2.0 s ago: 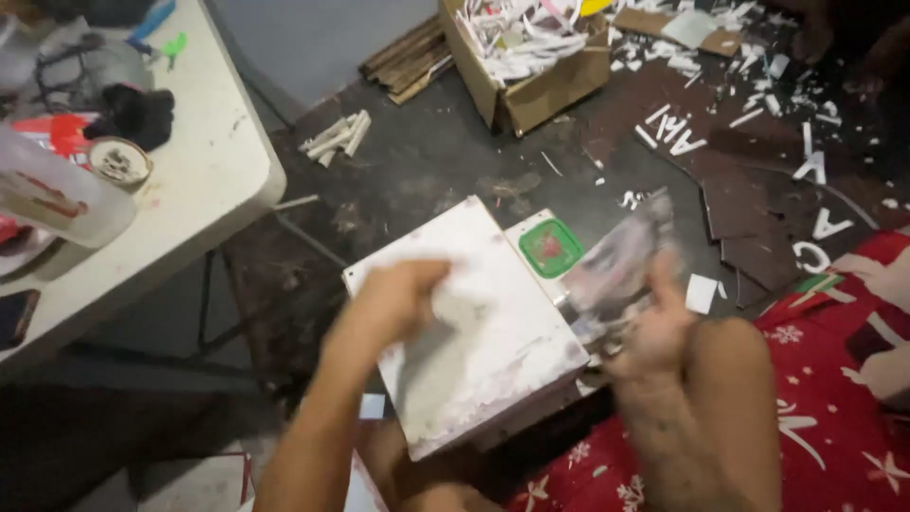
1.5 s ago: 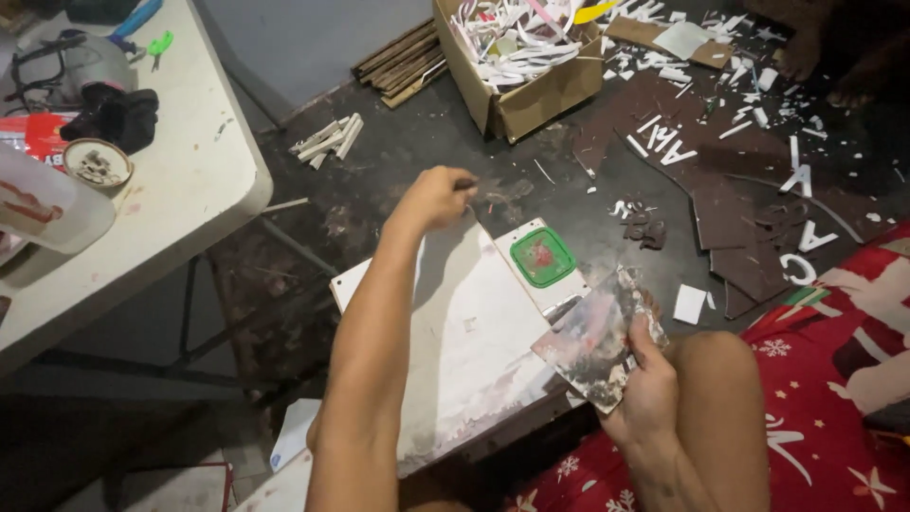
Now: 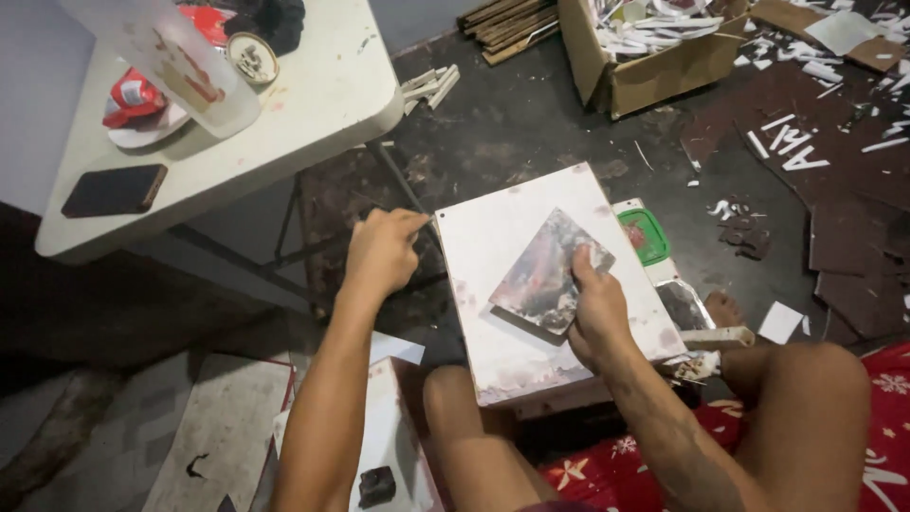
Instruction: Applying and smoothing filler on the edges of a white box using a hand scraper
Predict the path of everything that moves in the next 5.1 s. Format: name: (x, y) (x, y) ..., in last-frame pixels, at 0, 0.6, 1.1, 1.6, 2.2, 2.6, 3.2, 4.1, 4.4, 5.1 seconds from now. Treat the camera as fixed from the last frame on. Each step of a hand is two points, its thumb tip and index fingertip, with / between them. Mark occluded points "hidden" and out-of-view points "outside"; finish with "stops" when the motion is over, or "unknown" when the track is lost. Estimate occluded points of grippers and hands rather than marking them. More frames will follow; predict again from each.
large filler-crusted metal scraper plate: (549, 276) (554, 270) (555, 268) (555, 280) (551, 268) (714, 485) (807, 505) (603, 507) (563, 441) (520, 443)
smaller smooth gray metal scraper: hidden hidden hidden (448, 221) (418, 266) (632, 509) outside outside (425, 506) outside
left hand: (410, 239)/(429, 220) (423, 243)/(446, 230) (432, 238)/(448, 222) (431, 230)/(448, 218) (402, 308)/(413, 277) outside outside outside/(455, 481) (402, 511)/(385, 473) outside/(352, 479)
right hand: (576, 242)/(565, 262) (584, 246)/(574, 260) (584, 241)/(570, 257) (590, 236)/(578, 253) (603, 245)/(567, 239) (756, 476)/(716, 444) outside/(851, 480) outside/(594, 492) (560, 445)/(561, 442) (551, 470)/(549, 468)

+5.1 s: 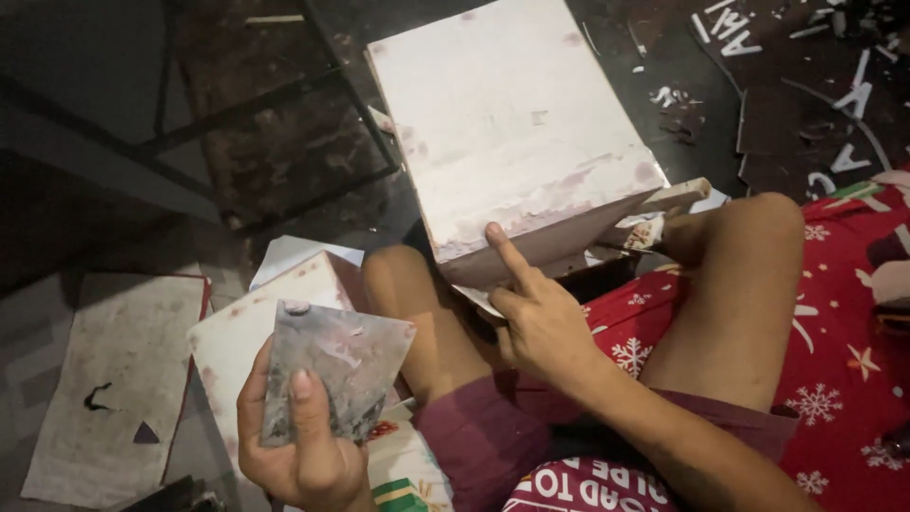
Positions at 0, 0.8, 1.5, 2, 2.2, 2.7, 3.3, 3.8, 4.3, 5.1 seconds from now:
large filler-crusted metal scraper plate: (481, 300) (533, 281) (577, 266) (577, 270) (578, 272) (577, 272) (579, 272) (589, 294) (601, 323) (625, 305)
smaller smooth gray metal scraper: (336, 373) (316, 375) (500, 205) (506, 241) (514, 211) (527, 171) (502, 169) (527, 128) (504, 330) (486, 317)
left hand: (308, 375)/(278, 343) (287, 373)/(258, 359) (470, 264)/(546, 223) (506, 283)/(540, 262) (513, 265)/(553, 248) (496, 212)/(539, 227) (478, 204)/(514, 224) (469, 225)/(519, 179) (492, 349)/(478, 297) (485, 340)/(494, 303)
right hand: (514, 323)/(514, 320) (519, 303)/(521, 303) (619, 288)/(593, 269) (609, 290)/(594, 273) (607, 289)/(593, 274) (607, 288)/(593, 275) (606, 287)/(596, 270) (608, 294)/(594, 283) (645, 306)/(617, 286) (653, 291)/(643, 334)

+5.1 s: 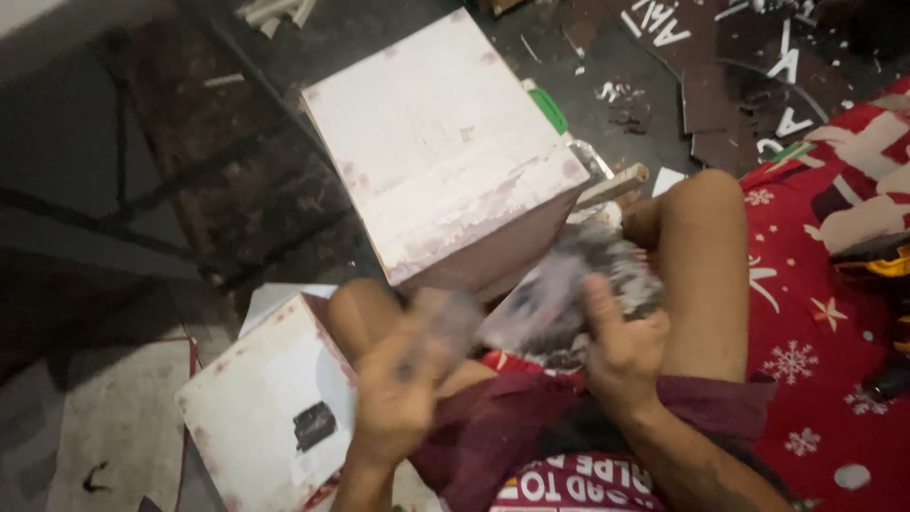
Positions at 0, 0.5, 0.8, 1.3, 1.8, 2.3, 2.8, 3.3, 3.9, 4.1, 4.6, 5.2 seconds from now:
large filler-crusted metal scraper plate: (569, 299) (547, 305) (543, 339) (564, 306) (569, 310) (552, 307) hidden hidden (518, 332) (533, 328) (585, 302) (531, 384)
smaller smooth gray metal scraper: (438, 333) (476, 362) (357, 335) (392, 280) (436, 247) (458, 194) (436, 231) (434, 251) (434, 370) (449, 369) (410, 373) (454, 388)
left hand: (439, 355)/(446, 318) (454, 354)/(452, 323) (361, 345)/(361, 304) (392, 325)/(427, 277) (457, 284)/(476, 263) (457, 238)/(495, 227) (433, 289)/(470, 260) (397, 311)/(459, 267) (443, 396)/(407, 360) (465, 390)/(441, 348) (406, 379)/(391, 337) (432, 388)/(432, 360)
right hand: (590, 281)/(592, 323) (551, 332)/(554, 362) (552, 343)/(558, 356) (561, 314)/(556, 304) (571, 321)/(562, 305) (568, 323)/(559, 310) (562, 283)/(553, 263) (572, 293)/(553, 279) (540, 305)/(561, 356) (546, 304)/(569, 357) (637, 292)/(607, 365) (530, 388)/(539, 408)

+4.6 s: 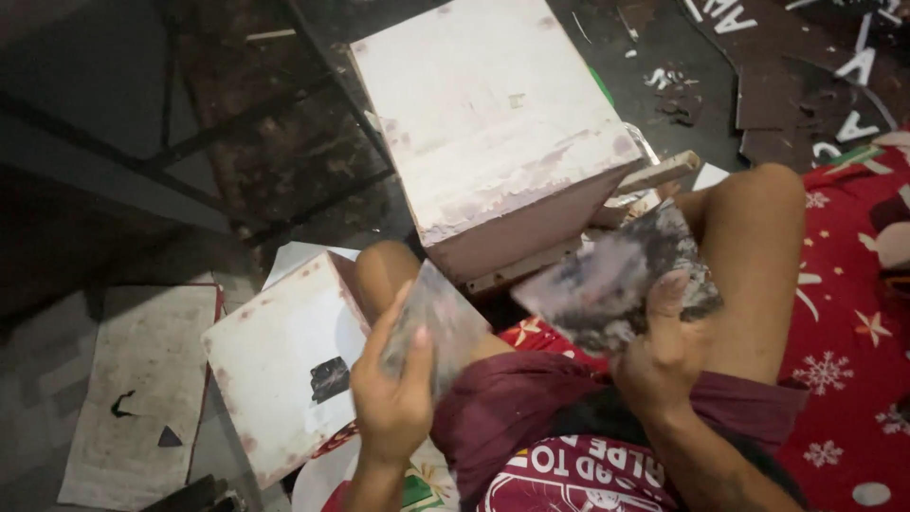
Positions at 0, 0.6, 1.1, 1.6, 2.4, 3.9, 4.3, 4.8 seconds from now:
large filler-crusted metal scraper plate: (617, 282) (550, 358) (585, 319) (582, 324) (576, 323) (552, 305) (569, 298) (628, 308)
smaller smooth gray metal scraper: (434, 330) (477, 350) (431, 239) (424, 289) (411, 202) (461, 312) (477, 316) (529, 364)
left hand: (430, 335)/(417, 293) (455, 346)/(456, 320) (409, 295)/(437, 240) (449, 314)/(463, 272) (399, 253)/(444, 239) (455, 339)/(415, 291) (484, 341)/(472, 301) (542, 368)/(560, 333)
right hand: (674, 276)/(632, 347) (550, 361)/(555, 382) (597, 305)/(616, 352) (589, 315)/(612, 357) (582, 316)/(594, 350) (576, 287)/(558, 286) (573, 276)/(566, 283) (643, 293)/(644, 261)

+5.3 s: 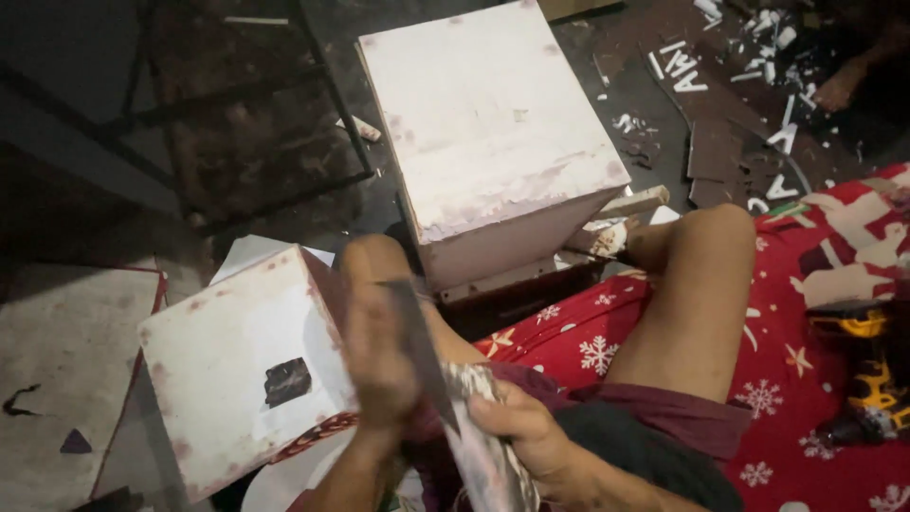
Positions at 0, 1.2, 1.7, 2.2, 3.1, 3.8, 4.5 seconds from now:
large filler-crusted metal scraper plate: (483, 438) (572, 306) (494, 339) (557, 326) (594, 319) (533, 336) (534, 328)
smaller smooth gray metal scraper: (419, 348) (458, 339) (472, 352) (493, 371) (513, 336) (542, 296) hidden
left hand: (378, 299)/(402, 331) (428, 331)/(423, 311) unknown
right hand: (478, 408)/(446, 384) (604, 314)/(577, 293) (513, 349)/(505, 340) (601, 294)/(579, 314) (609, 295)/(622, 281) (540, 306)/(518, 285) (501, 247)/(483, 224)

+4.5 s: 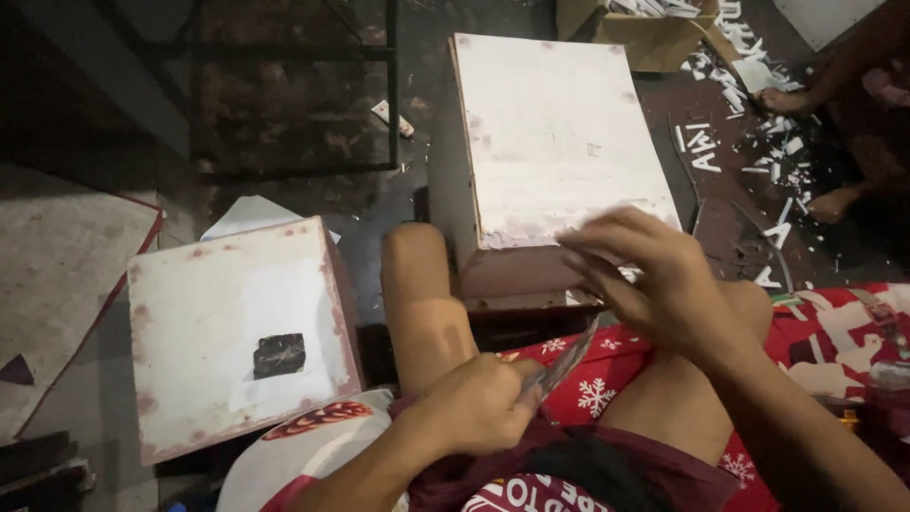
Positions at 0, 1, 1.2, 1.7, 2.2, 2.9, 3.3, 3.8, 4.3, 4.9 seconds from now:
left hand: (535, 391)/(527, 395) (522, 383)/(516, 385) (528, 387)/(518, 393) (515, 381)/(512, 382) (514, 379)/(509, 383) (513, 377)/(510, 381) (510, 374)/(505, 382) (509, 375)/(504, 386) (508, 379)/(505, 383) (507, 380)/(512, 372)
right hand: (567, 271)/(557, 244) (492, 220)/(489, 201) (489, 210)/(485, 199) (483, 198)/(469, 202) (505, 204)/(463, 204) (509, 199)/(472, 218) (497, 221)/(471, 226) (501, 199)/(469, 197) (507, 206)/(471, 220) (499, 235)/(491, 247)

